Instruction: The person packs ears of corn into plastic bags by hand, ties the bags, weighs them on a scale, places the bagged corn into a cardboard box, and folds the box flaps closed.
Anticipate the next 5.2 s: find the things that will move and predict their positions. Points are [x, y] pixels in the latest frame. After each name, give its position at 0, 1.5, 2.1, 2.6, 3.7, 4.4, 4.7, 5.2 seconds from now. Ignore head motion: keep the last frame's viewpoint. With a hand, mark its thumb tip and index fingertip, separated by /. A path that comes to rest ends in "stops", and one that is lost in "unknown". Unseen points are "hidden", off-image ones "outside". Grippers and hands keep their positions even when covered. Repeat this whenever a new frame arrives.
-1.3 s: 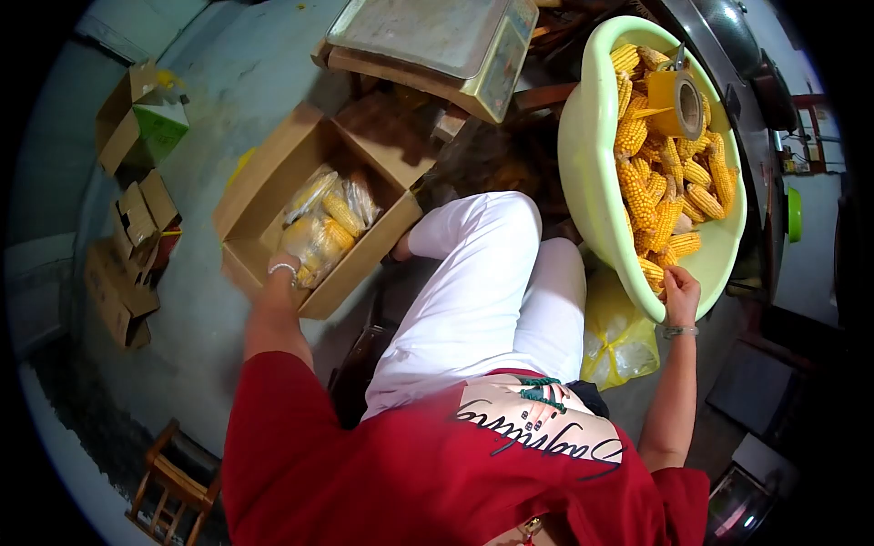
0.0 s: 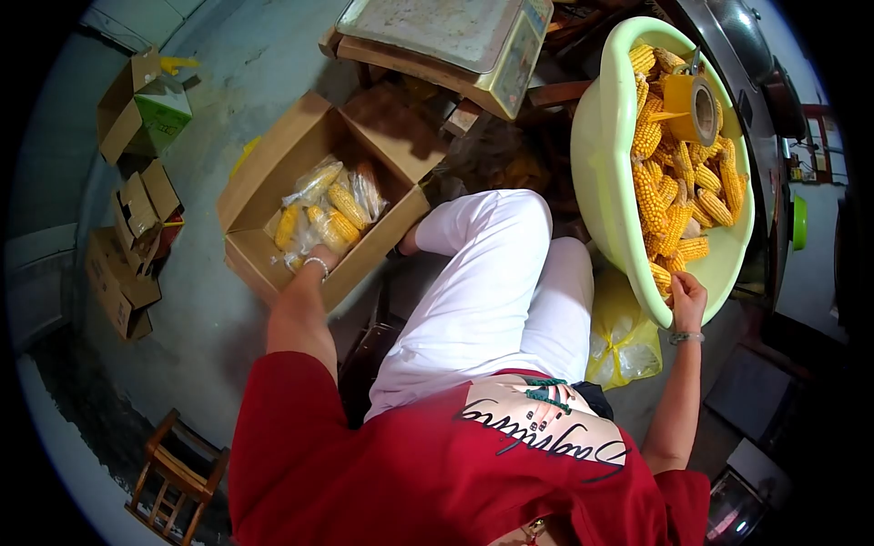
clear plastic bag: hidden hidden hidden hidden [686, 362] [672, 352] [670, 339] [699, 322]
tied bag of corn: [320, 232] [328, 252] stops
left hand: [337, 253]/[328, 254] [553, 235]/[552, 232] [585, 283]/[582, 273] [583, 285]/[580, 276] [654, 368]/[685, 331] [687, 329]/[684, 319] [680, 335]/[674, 323] [650, 296]/[635, 288]
right hand: [674, 277]/[671, 274] [694, 285]/[691, 281] [675, 352]/[670, 351] [622, 357]/[626, 347] [719, 364]/[716, 358] [671, 372]/[714, 346] [688, 343]/[693, 327] [725, 364]/[741, 356]

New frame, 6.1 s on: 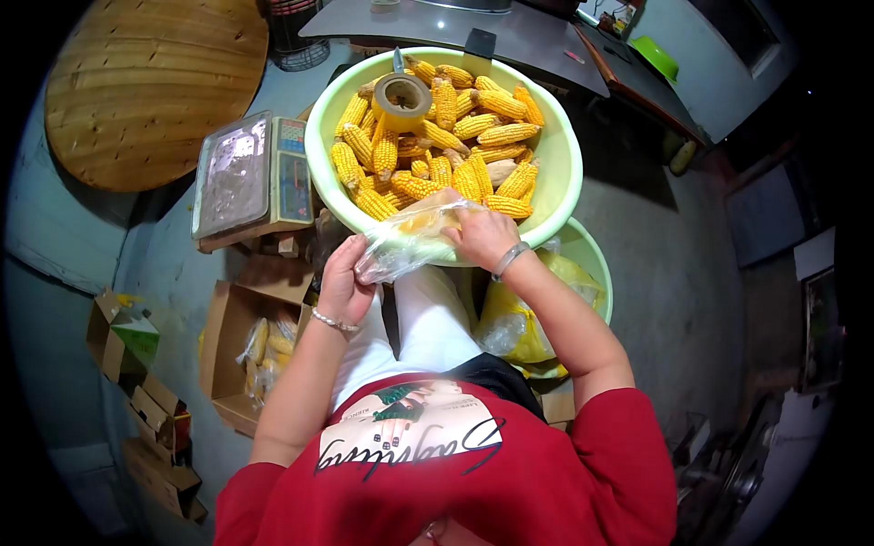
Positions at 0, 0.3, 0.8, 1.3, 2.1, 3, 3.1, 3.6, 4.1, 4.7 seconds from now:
clear plastic bag: [410, 236] [415, 223] [409, 216] [367, 185] [346, 178] [381, 184] [378, 186] [357, 211] [420, 212] [434, 217]
orange ear of corn: hidden hidden hidden hidden hidden [479, 131] [444, 140] [375, 195] [427, 214] [434, 217]
left hand: [363, 237]/[368, 236] [372, 234]/[367, 232] [353, 200]/[355, 208] [310, 186]/[322, 197] [293, 191]/[303, 197] [327, 180]/[334, 188] [333, 180]/[340, 188] [332, 201]/[338, 207] [389, 195]/[389, 198] [436, 246]/[432, 244]
right hand: [452, 230]/[461, 219] [457, 214]/[461, 204] [494, 177]/[487, 176] [493, 195]/[493, 189] [432, 202]/[432, 190] [475, 159]/[470, 133] [443, 165]/[435, 132] [388, 205]/[376, 187] [446, 218]/[436, 202] [461, 196]/[458, 195]

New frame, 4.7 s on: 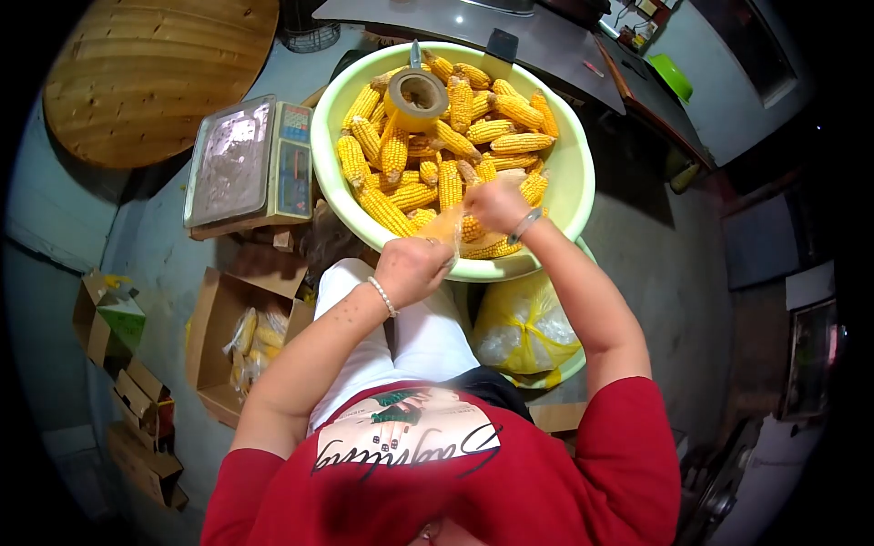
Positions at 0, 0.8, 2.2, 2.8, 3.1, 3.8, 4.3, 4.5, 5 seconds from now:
short yellow ear of corn: hidden hidden hidden hidden hidden [539, 170] [521, 170] [456, 212] [441, 211]
left hand: [447, 262]/[443, 260] [446, 267]/[443, 263] [446, 258]/[443, 254] [442, 254]/[444, 249] [438, 254]/[443, 245] [443, 244]/[441, 243] [435, 194]/[437, 200] [438, 193]/[436, 198] [422, 197]/[418, 195]
right hand: [473, 208]/[470, 206] [514, 196]/[530, 187] [548, 168]/[543, 175] [540, 165]/[536, 163] [535, 164]/[538, 169] [540, 170]/[547, 164] [538, 189]/[513, 161] [470, 224]/[446, 200] [477, 191]/[481, 163]

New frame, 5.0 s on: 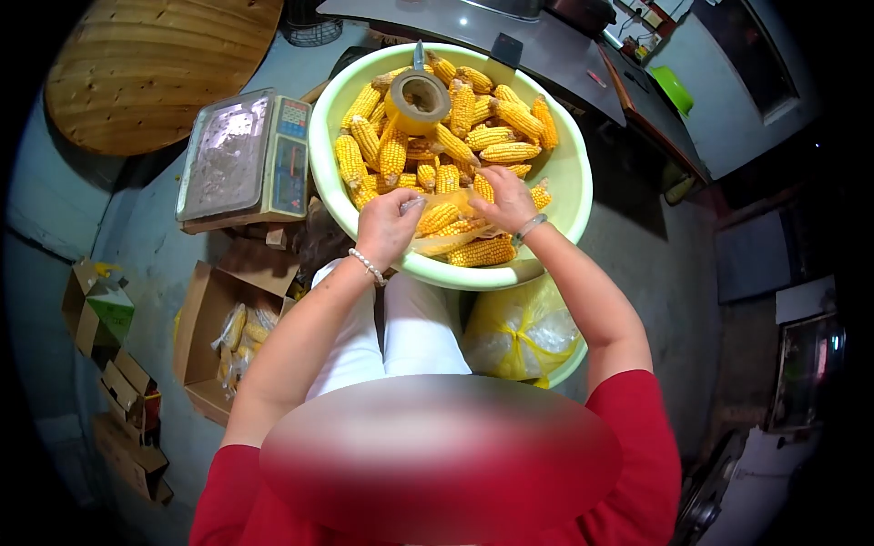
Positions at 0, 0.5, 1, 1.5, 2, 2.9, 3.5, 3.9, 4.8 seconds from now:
clear plastic bag: [445, 225] [453, 221] [452, 245] [454, 245] [447, 219] [462, 239] [457, 247] [463, 249] [269, 155]
orange ear of corn: [449, 238] [448, 237] [460, 253] [460, 253] [457, 231] [457, 250] [456, 254] [460, 251] [285, 184]
short yellow ear of corn: [438, 217] [436, 219] [442, 236] [448, 235] [454, 218] hidden hidden hidden [264, 176]
left hand: [421, 203]/[416, 201] [419, 189]/[415, 189] [413, 212]/[411, 199] [406, 206]/[399, 204] [393, 178]/[394, 179] [475, 223]/[467, 198] [477, 211]/[472, 196] [493, 211]/[487, 185] [237, 48]/[255, 29]
right hand: [475, 198]/[481, 170] [500, 190]/[498, 196] [509, 244]/[505, 249] [505, 266]/[504, 231] [504, 195]/[493, 166] [478, 250]/[476, 208] [486, 238]/[481, 202] [488, 236]/[484, 197] [491, 243]/[486, 234]

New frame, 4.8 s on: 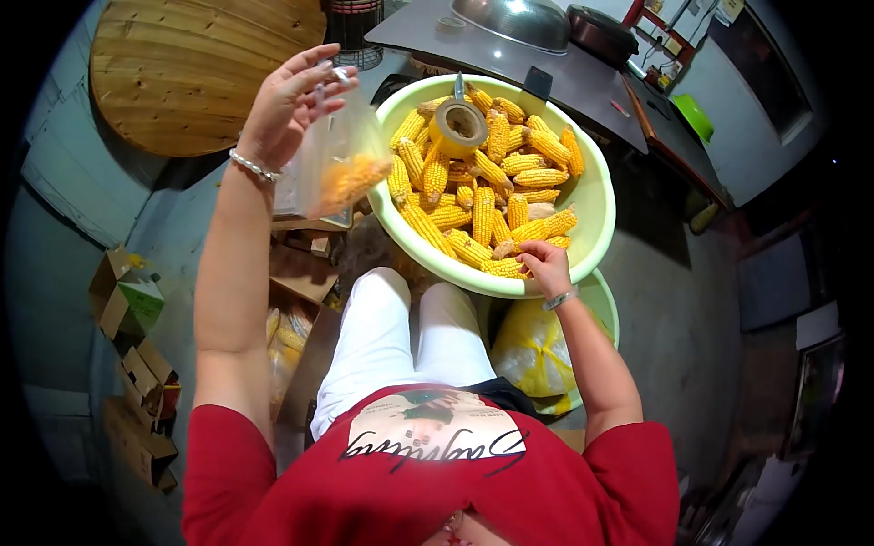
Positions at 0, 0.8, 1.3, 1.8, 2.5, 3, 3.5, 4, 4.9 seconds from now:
clear plastic bag: [341, 157] [276, 157] [275, 158] [269, 160] stops
orange ear of corn: [354, 183] [280, 166] stops
short yellow ear of corn: [339, 173] [270, 154] [267, 154] stops
left hand: [324, 64]/[334, 51] [265, 99]/[262, 95] [265, 157]/[249, 147] [270, 194]/[259, 188] [350, 277]/[350, 269] [372, 289]/[373, 285] [370, 289]/[372, 285] [361, 283]/[363, 280] [259, 155]/[237, 146]

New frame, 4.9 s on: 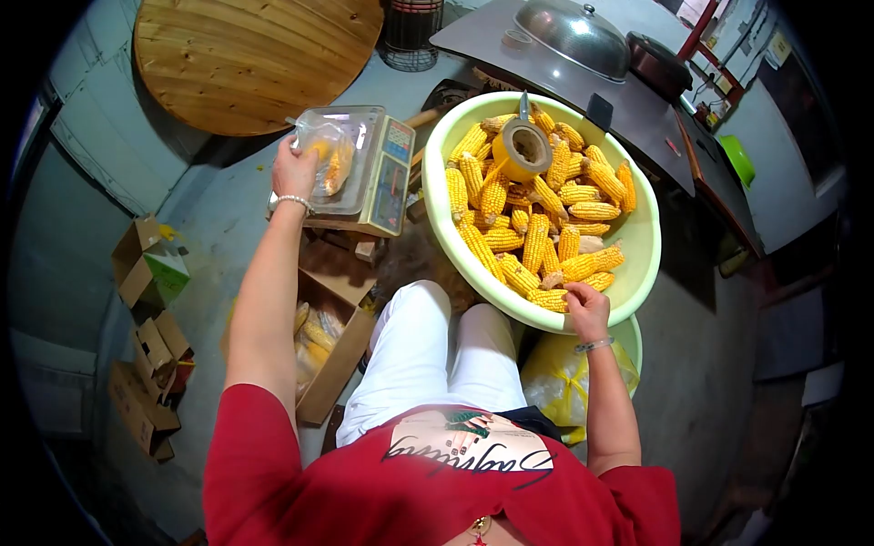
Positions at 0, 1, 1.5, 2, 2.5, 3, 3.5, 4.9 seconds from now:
clear plastic bag: [326, 160] [328, 162] [342, 148] [532, 230] [546, 288] [537, 280] [541, 288] [539, 289]
orange ear of corn: [337, 168] [335, 168] [350, 169] [527, 245] hidden hidden hidden hidden
short yellow ear of corn: [320, 152] [329, 152] [334, 152] [529, 228] hidden hidden hidden hidden
left hand: [316, 151]/[292, 137] [317, 119]/[314, 117] [354, 64]/[352, 72] [571, 193]/[567, 193] [576, 279]/[574, 270] [555, 251]/[559, 247] [572, 262]/[581, 258] [540, 270]/[544, 272]
right hand: [567, 294]/[566, 287] [569, 293]/[568, 287] [570, 292]/[568, 287] [584, 289]/[583, 282] [574, 292]/[596, 247] [564, 264]/[552, 263] [552, 276]/[549, 281] [554, 273]/[550, 268]

